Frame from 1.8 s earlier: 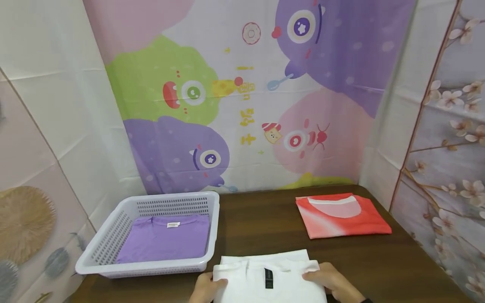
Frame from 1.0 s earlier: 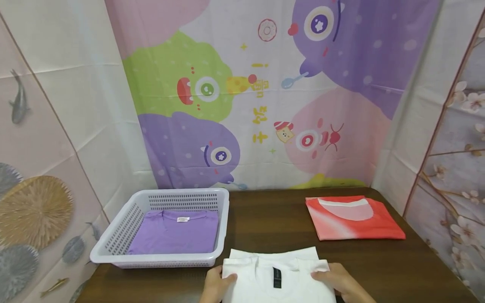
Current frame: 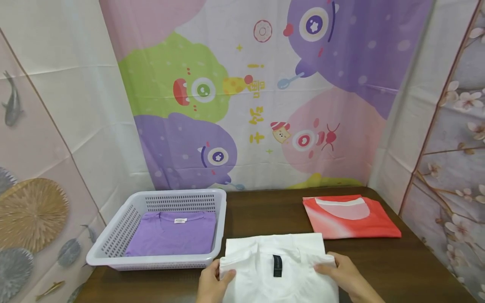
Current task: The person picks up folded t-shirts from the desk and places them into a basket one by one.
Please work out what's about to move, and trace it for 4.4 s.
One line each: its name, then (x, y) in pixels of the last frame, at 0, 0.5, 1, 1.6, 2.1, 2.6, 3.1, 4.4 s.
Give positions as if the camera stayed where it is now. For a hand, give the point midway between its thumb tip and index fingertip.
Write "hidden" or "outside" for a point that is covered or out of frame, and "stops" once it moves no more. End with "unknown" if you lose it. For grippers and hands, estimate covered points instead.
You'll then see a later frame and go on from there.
folded white t-shirt: (278, 275) (277, 272) (274, 268) (270, 264) (265, 260) (258, 255) (248, 251) (212, 238)
left hand: (230, 259) (227, 256) (225, 252) (220, 247) (214, 243) (207, 241) (196, 237) (160, 230)
right hand: (310, 258) (309, 255) (307, 250) (305, 246) (301, 241) (293, 235) (284, 233) (252, 219)

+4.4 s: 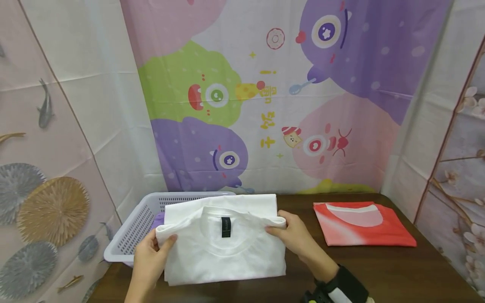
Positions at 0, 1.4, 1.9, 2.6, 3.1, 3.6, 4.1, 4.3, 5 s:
folded white t-shirt: (224, 239) (187, 222) (177, 217) (170, 217) (171, 225) (169, 228) (168, 230) stops
left hand: (175, 229) (138, 216) (128, 211) (123, 208) (126, 217) (124, 223) (124, 228) (125, 229) (132, 234)
right hand: (263, 221) (231, 206) (222, 204) (212, 207) (212, 219) (209, 222) (208, 223) (209, 224) (209, 231)

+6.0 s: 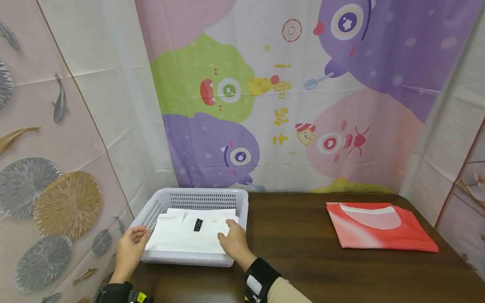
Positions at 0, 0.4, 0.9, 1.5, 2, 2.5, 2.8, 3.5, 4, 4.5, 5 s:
left hand: (149, 227) (150, 228) (153, 229) (177, 226) (214, 224) (260, 228) (285, 237) (324, 260) (332, 247) (342, 237) (341, 237)
right hand: (222, 223) (220, 225) (221, 226) (227, 228) (252, 224) (295, 221) (322, 225) (382, 246) (397, 248) (398, 259) (399, 255)

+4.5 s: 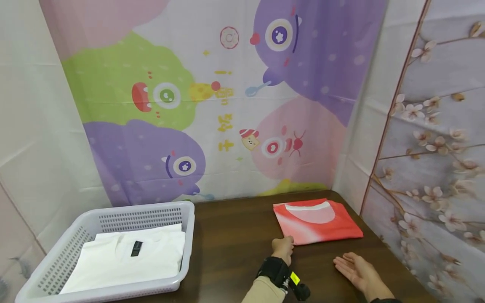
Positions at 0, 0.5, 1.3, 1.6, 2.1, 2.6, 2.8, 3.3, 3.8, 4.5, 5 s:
folded red and pink t-shirt: (317, 221) (316, 221) (310, 232) (304, 237) (289, 250) (286, 256) (280, 263) (267, 280) (267, 279) (249, 301) (248, 302)
left hand: (287, 236) (287, 236) (279, 246) (272, 249) (250, 261) (244, 267) (238, 276) (220, 295) (221, 275) (198, 301) (196, 297)
right hand: (334, 248) (334, 245) (332, 252) (328, 254) (326, 253) (322, 260) (319, 267) (309, 286) (299, 271) (286, 297) (280, 284)

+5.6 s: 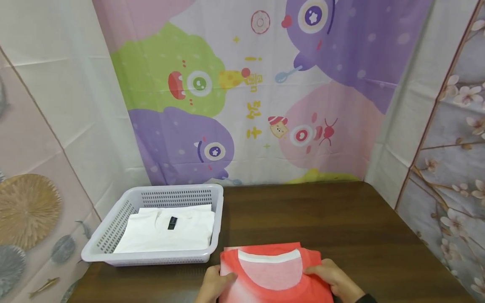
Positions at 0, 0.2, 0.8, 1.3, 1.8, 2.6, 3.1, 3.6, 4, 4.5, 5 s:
folded red and pink t-shirt: (273, 280) (272, 281) (273, 279) (274, 279) (273, 278) (270, 270) (262, 263) (254, 256) (241, 250) (221, 243) (196, 235)
left hand: (231, 267) (231, 266) (232, 264) (232, 263) (230, 263) (224, 253) (217, 248) (207, 240) (195, 233) (174, 229) (151, 224)
right hand: (300, 264) (299, 263) (298, 262) (298, 264) (300, 265) (298, 257) (292, 248) (285, 240) (273, 233) (256, 226) (237, 219)

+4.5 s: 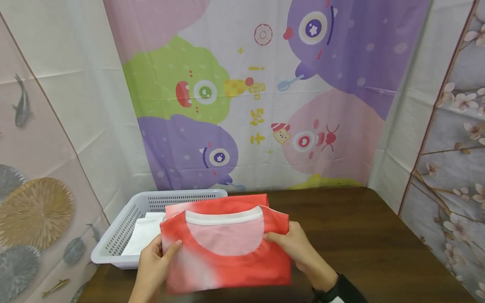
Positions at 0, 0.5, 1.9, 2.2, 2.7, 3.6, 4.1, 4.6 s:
folded red and pink t-shirt: (226, 244) (202, 237) (158, 214) (158, 218) (159, 224) (160, 228) (174, 232) (174, 232)
left hand: (181, 231) (159, 225) (120, 205) (121, 210) (122, 221) (126, 228) (128, 229) unknown
right hand: (260, 228) (242, 221) (203, 208) (201, 212) (199, 219) (198, 227) (203, 221) unknown

